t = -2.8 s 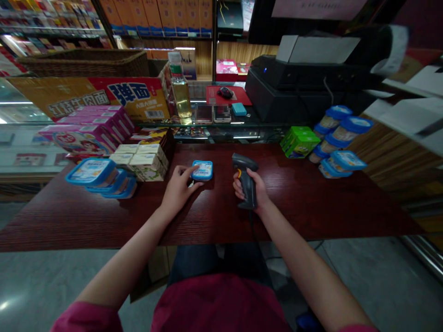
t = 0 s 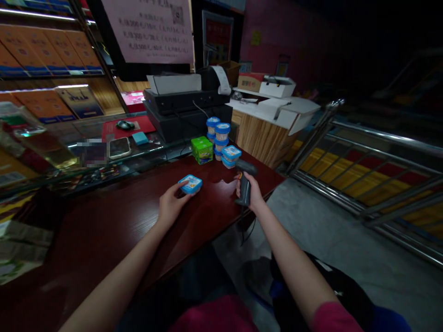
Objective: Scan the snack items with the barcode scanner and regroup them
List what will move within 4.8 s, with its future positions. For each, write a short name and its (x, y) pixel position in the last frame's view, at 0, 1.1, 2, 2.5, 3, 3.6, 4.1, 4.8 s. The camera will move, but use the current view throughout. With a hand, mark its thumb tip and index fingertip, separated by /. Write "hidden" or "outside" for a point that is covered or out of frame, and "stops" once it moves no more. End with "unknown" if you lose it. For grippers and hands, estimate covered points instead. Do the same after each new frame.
black handheld barcode scanner: (245, 182) (254, 176) (59, 273) (67, 266) (134, 229) (133, 234) (148, 225) (259, 184)
blue-lidded rectangular snack tub: (191, 185) (234, 146) hidden hidden (233, 148) stops
blue-lidded rectangular snack tub: outside outside outside outside (43, 246) (74, 237) (95, 230) (232, 179)
left hand: (193, 193)/(188, 181) (230, 155)/(228, 142) outside outside (10, 262)/(49, 240) (47, 248)/(71, 235) (89, 240)/(86, 223) (231, 188)/(230, 176)
right hand: (243, 172)/(238, 178) (256, 168)/(249, 173) (45, 266)/(42, 282) (50, 258)/(49, 275) (123, 220)/(120, 233) (121, 229)/(121, 244) (139, 216)/(139, 226) (264, 173)/(255, 177)

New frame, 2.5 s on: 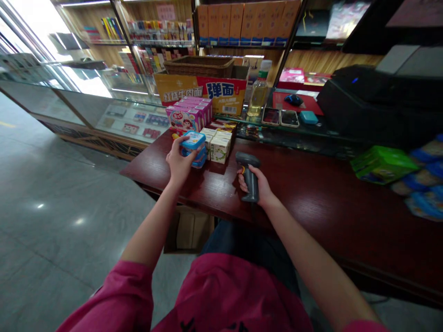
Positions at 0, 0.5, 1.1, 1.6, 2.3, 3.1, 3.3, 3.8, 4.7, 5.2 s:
black handheld barcode scanner: (250, 175) (290, 186) (292, 189) (304, 193) outside outside (414, 231) (254, 176) (253, 186) (280, 195)
blue-lidded rectangular snack tub: (193, 141) (245, 156) (252, 161) (265, 166) (423, 229) outside stops
blue-lidded rectangular snack tub: (197, 153) (197, 153) (197, 153) (197, 153) (197, 153) (197, 153) (197, 153) (195, 152) (213, 165) (238, 173)
left hand: (199, 150)/(189, 137) (243, 154)/(246, 154) (249, 158)/(250, 159) (268, 171)/(261, 158) (409, 237)/(428, 225) (397, 228)/(441, 222) (321, 196)/(343, 189) (203, 160)/(188, 144) (206, 167)/(208, 158) (233, 180)/(228, 168)
right hand: (247, 165)/(241, 173) (287, 174)/(278, 181) (289, 180)/(278, 189) (305, 182)/(292, 187) outside outside (423, 222)/(396, 220) (253, 165)/(246, 173) (247, 175)/(242, 185) (278, 185)/(269, 192)

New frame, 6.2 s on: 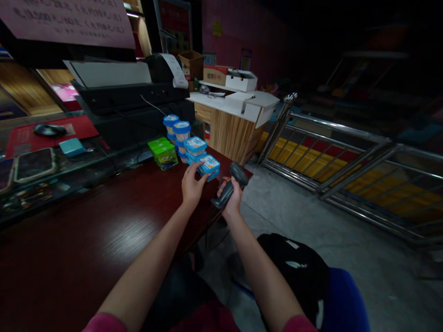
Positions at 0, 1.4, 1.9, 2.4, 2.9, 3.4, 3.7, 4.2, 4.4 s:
black handheld barcode scanner: (230, 185) (5, 331) outside (86, 273) (76, 284) (108, 260) (190, 213) (228, 191) (227, 191)
blue-lidded rectangular snack tub: hidden hidden outside outside outside (31, 277) (146, 205) (209, 157) (208, 157)
right hand: (232, 178)/(226, 180) outside outside (68, 265)/(67, 284) (58, 278)/(59, 297) (95, 250)/(95, 262) (187, 204)/(183, 208) (230, 182)/(224, 184) (229, 182)/(223, 185)

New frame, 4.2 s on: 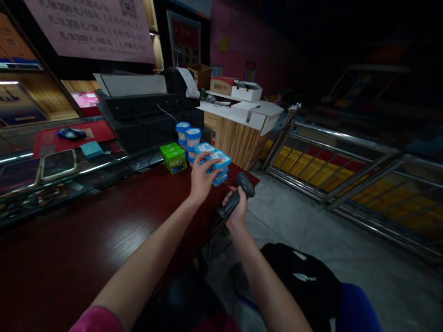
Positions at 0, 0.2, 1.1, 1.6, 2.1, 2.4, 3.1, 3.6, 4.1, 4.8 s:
black handheld barcode scanner: (237, 196) (236, 195) (77, 290) outside (62, 274) (91, 252) (83, 261) (76, 265) (121, 240) (190, 209)
small cream drink carton: outside outside outside outside outside (4, 284) (42, 226) (38, 231) (52, 244) (149, 219)
left hand: (219, 167)/(220, 160) (219, 168)/(219, 161) outside outside outside outside (35, 230)/(36, 238) (31, 232)/(35, 244) (65, 249)/(47, 234) (151, 231)/(153, 208)
right hand: (239, 186)/(233, 189) (239, 187)/(232, 190) (52, 287)/(66, 291) outside (43, 264)/(39, 284) (79, 238)/(72, 257) (65, 254)/(70, 265) (53, 264)/(67, 270) (108, 231)/(112, 238) (183, 198)/(183, 205)

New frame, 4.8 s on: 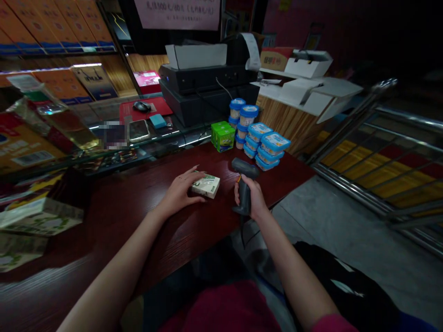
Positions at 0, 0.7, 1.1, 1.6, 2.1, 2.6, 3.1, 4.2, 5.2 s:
black handheld barcode scanner: (244, 185) (244, 185) (244, 184) (246, 184) (244, 184) (173, 205) (127, 210) (168, 181) (197, 174)
small cream drink carton: (206, 186) (196, 159) (195, 161) (204, 139) (208, 136) stops
small cream drink carton: (42, 216) (42, 216) (42, 216) (42, 216) (42, 216) (42, 216) (45, 221) (132, 173) (149, 179)
left hand: (205, 197)/(208, 178) (193, 159)/(193, 155) (201, 172)/(190, 155) (201, 148)/(198, 141) (203, 146)/(198, 141) (138, 209)/(143, 195) (43, 229)/(29, 216) (136, 181)/(128, 172) (146, 189)/(150, 177)
right hand: (240, 174)/(236, 180) (241, 174)/(236, 180) (241, 174)/(236, 180) (242, 173)/(235, 179) (241, 173)/(235, 179) (164, 198)/(166, 206) (117, 201)/(114, 213) (162, 170)/(162, 184) (192, 163)/(188, 174)

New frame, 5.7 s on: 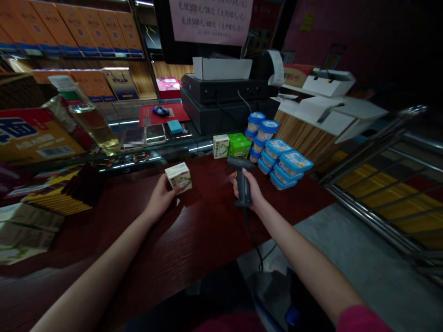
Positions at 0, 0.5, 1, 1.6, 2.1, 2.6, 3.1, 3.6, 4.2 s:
black handheld barcode scanner: (242, 180) (249, 174) (247, 178) (145, 221) (153, 213) (180, 191) (180, 192) (176, 197) (226, 189)
small cream drink carton: (179, 178) (225, 153) stops
small cream drink carton: (21, 242) (21, 242) (21, 242) (20, 233) (79, 223) (152, 182) (151, 171) (151, 172) (154, 179)
left hand: (183, 185)/(177, 173) (223, 162)/(215, 158) (221, 168)/(209, 157) (38, 240)/outside (57, 251)/(35, 243) (144, 201)/(134, 192) (144, 178)/(145, 172) (143, 177)/(145, 173) (149, 194)/(149, 178)
right hand: (242, 168)/(234, 176) (253, 162)/(242, 169) (250, 166)/(241, 175) (138, 205)/(137, 221) (145, 197)/(144, 214) (175, 176)/(172, 191) (175, 179)/(171, 192) (170, 186)/(167, 199) (224, 176)/(217, 186)

